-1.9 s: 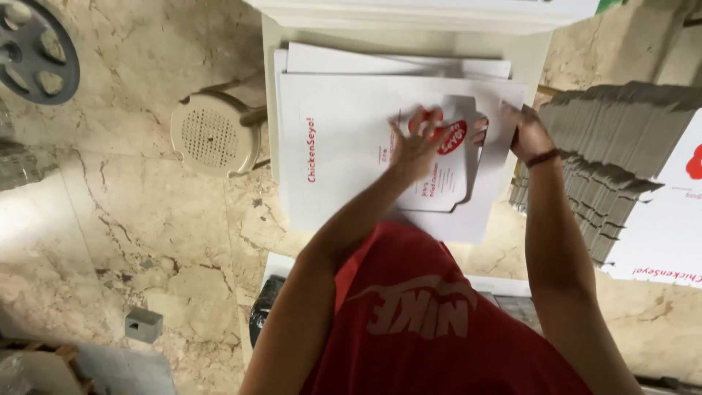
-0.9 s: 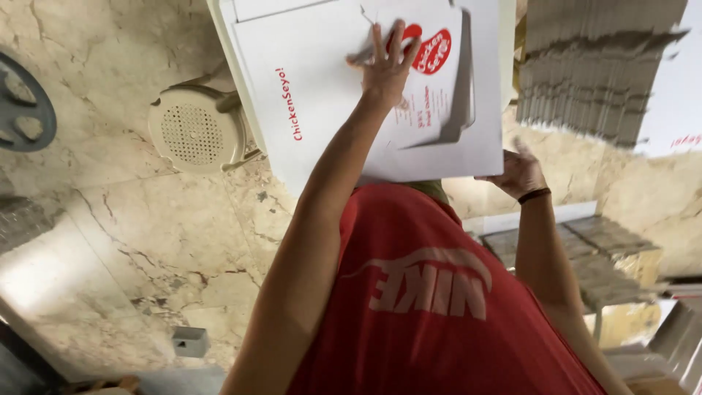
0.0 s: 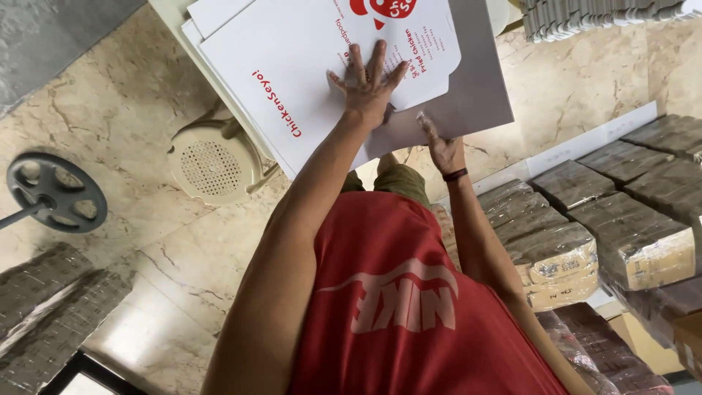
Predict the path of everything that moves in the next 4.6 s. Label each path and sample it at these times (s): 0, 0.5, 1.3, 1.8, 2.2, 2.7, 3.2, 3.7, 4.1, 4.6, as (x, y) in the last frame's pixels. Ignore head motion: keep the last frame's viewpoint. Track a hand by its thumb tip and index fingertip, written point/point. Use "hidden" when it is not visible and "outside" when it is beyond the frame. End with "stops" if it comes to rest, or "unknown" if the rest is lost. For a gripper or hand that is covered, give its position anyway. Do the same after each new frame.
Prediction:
white die-cut box blanks with red chicken logo: (351, 57) (349, 48) (365, 65) (363, 76) (366, 71) (364, 74) (365, 59) (363, 80) (360, 94) (370, 71)
white cardboard offcut frame: (356, 59) (354, 50) (370, 68) (369, 79) (371, 74) (369, 77) (365, 59) (370, 77) (369, 93) (376, 67)
left hand: (370, 109)/(406, 60) (380, 115)/(405, 59) (341, 132)/(377, 100) (354, 140)/(386, 102) (341, 135)/(388, 110) (347, 129)/(389, 112) (307, 47)/(279, 5) (288, 110)/(276, 97) (294, 145)/(280, 131) (296, 122)/(280, 102)
right hand: (424, 122)/(420, 114) (421, 112)/(417, 112) (404, 129)/(397, 132) (392, 135)/(395, 149) (389, 133)/(399, 157) (405, 137)/(397, 138) (376, 149)/(373, 153) (468, 101)/(465, 104) (461, 83)/(468, 87) (430, 133)/(433, 137)

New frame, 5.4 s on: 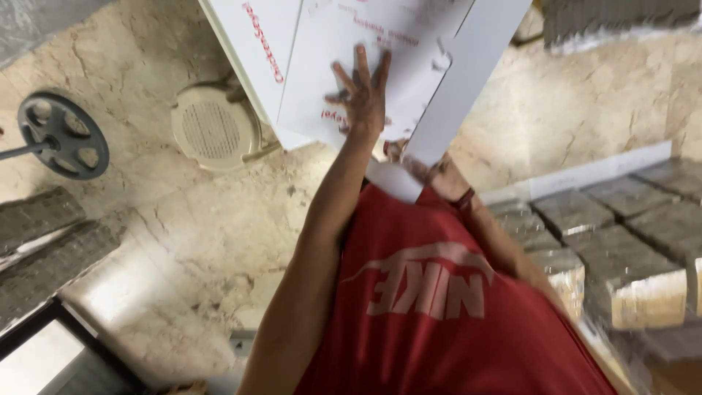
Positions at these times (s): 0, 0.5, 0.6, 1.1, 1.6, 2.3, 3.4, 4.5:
white die-cut box blanks with red chicken logo: (378, 44) (385, 41) (398, 37) (352, 65) (357, 56) (348, 29) (353, 35) (348, 10)
white cardboard offcut frame: (389, 46) (393, 40) (406, 36) (352, 54) (356, 42) (347, 19) (347, 24) (345, 5)
left hand: (365, 113)/(385, 53) (339, 31)/(296, 12) (343, 30)/(304, 10) (331, 138)/(333, 136) (351, 159)/(349, 149) (299, 131)/(266, 125) (451, 58)/(449, 9) (452, 56)/outside
right hand: (406, 156)/(399, 147) (425, 128)/(426, 121) (426, 134)/(431, 134) (452, 62)/(483, 51) (481, 49)/(499, 49) outside (465, 33)/(478, 47) (469, 45)/(476, 70)

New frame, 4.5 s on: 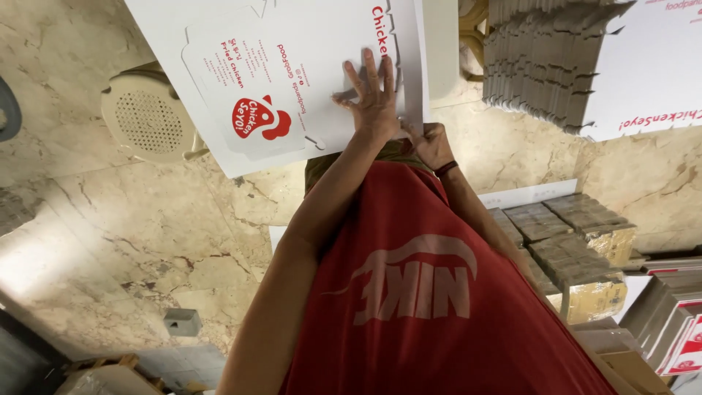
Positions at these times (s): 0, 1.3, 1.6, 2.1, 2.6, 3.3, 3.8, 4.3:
white cardboard offcut frame: (294, 64) (291, 74) (289, 69) (288, 72) (289, 72) (302, 49) (299, 53) (276, 36)
left hand: (389, 122)/(386, 55) (368, 113)/(389, 61) (330, 121)/(363, 81) (330, 107)/(355, 82) (288, 95)/(277, 60) (233, 122)/(204, 116) (216, 130)/(198, 123) (202, 137)/(159, 132)
right hand: (402, 122)/(406, 144) (380, 125)/(383, 140) (363, 126)/(361, 139) (356, 136)/(359, 156) (364, 132)/(361, 154) (384, 36)/(424, 20) (386, 31)/(415, 10) (396, 36)/(419, 8)

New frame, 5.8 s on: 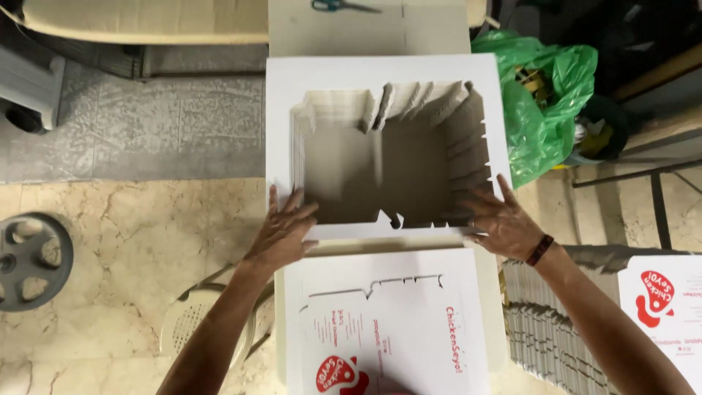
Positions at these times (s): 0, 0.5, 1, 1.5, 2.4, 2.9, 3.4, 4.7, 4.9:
white die-cut box blanks with red chicken logo: (382, 346) (382, 346) (382, 346) (359, 362) outside (665, 331) (675, 330) stops
white cardboard offcut frame: (384, 148) (389, 163) stops
left hand: (319, 239)/(318, 217) (317, 259)/(311, 220) (332, 365)/(297, 345) (268, 370)/(273, 347) (645, 262)/(665, 243) (625, 262)/(608, 242) (568, 303)/(569, 275) (326, 253)/(324, 241) (294, 236)/(297, 243)
right hand: (462, 236)/(472, 224) (463, 257)/(473, 218) (441, 355)/(461, 333) (436, 373)/(434, 362) outside outside unknown

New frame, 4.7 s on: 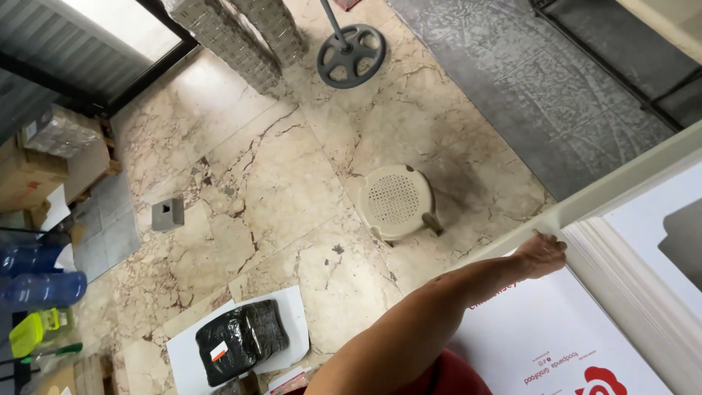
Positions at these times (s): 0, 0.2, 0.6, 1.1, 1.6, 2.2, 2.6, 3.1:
white cardboard sheets with red chicken logo: (554, 351) (554, 351) (542, 354) (546, 342) (556, 364) (546, 379) stops
left hand: (540, 265)/(555, 256) (557, 228)/(551, 234) (528, 260)/(547, 250) (651, 370)/(668, 379) (606, 360)/(641, 342) (473, 325)/(486, 299) outside outside

